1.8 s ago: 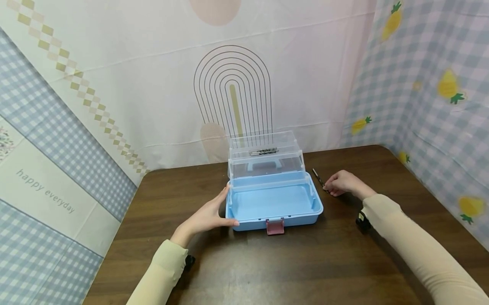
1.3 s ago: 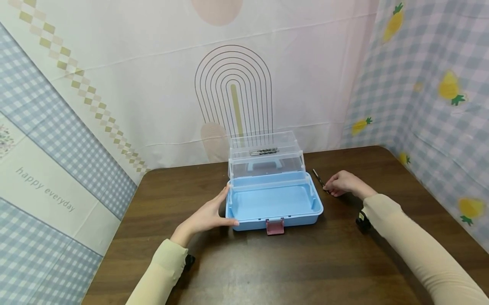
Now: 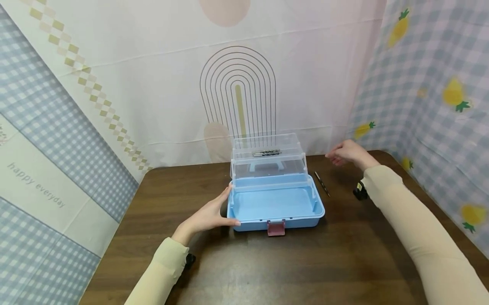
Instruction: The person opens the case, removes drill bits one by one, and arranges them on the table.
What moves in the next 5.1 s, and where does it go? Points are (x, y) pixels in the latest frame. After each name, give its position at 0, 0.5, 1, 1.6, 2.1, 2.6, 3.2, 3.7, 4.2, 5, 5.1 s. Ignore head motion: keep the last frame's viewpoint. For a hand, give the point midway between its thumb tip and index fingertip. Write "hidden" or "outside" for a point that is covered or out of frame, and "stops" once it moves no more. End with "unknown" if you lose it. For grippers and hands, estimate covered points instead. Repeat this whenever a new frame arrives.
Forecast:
right hand: (328, 156) (317, 143) (295, 137) (281, 146) (277, 152) (275, 154) (274, 156) (277, 156) (277, 156) (277, 153) (278, 152)

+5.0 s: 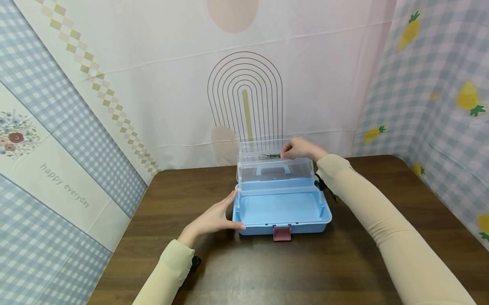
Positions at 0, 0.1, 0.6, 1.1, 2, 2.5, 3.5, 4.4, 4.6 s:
medium dark drill bit: (270, 156) (271, 154) (274, 146) (291, 139) (329, 132) (351, 139) (345, 170) (342, 183) (341, 184)
right hand: (284, 156) (284, 155) (286, 147) (303, 142) (339, 136) (362, 145) (357, 177) (352, 189) (350, 189)

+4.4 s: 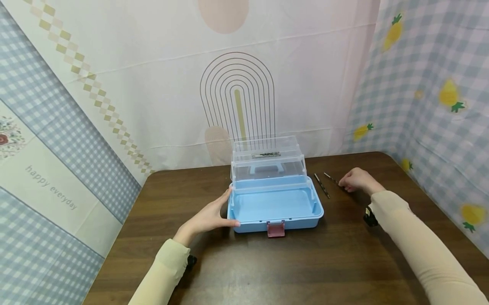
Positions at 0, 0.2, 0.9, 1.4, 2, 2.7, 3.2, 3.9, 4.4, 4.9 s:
medium dark drill bit: (332, 180) (332, 180) (330, 181) (329, 182) (329, 182) (329, 182) (330, 182) (333, 182) (339, 179) (348, 176)
right hand: (342, 185) (341, 186) (337, 188) (335, 188) (335, 188) (335, 189) (336, 188) (334, 170) (339, 180) (348, 177)

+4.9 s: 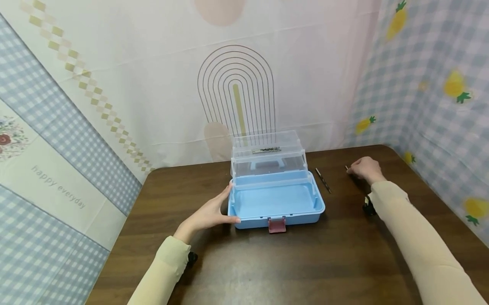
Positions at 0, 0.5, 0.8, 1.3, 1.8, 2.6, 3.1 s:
medium dark drill bit: (350, 171) (343, 175) (330, 177) stops
right hand: (349, 172) (344, 179) (333, 181) (332, 180) (332, 180) (332, 151) unknown

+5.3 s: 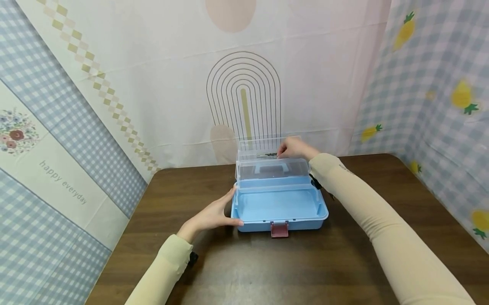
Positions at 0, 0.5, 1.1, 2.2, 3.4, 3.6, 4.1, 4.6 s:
thin silver drill bit: (269, 155) (268, 155) (274, 147) (332, 120) (351, 150) (349, 157) (345, 169) (344, 180)
right hand: (280, 158) (281, 156) (288, 149) (344, 126) (364, 157) (361, 164) (356, 177) (355, 187)

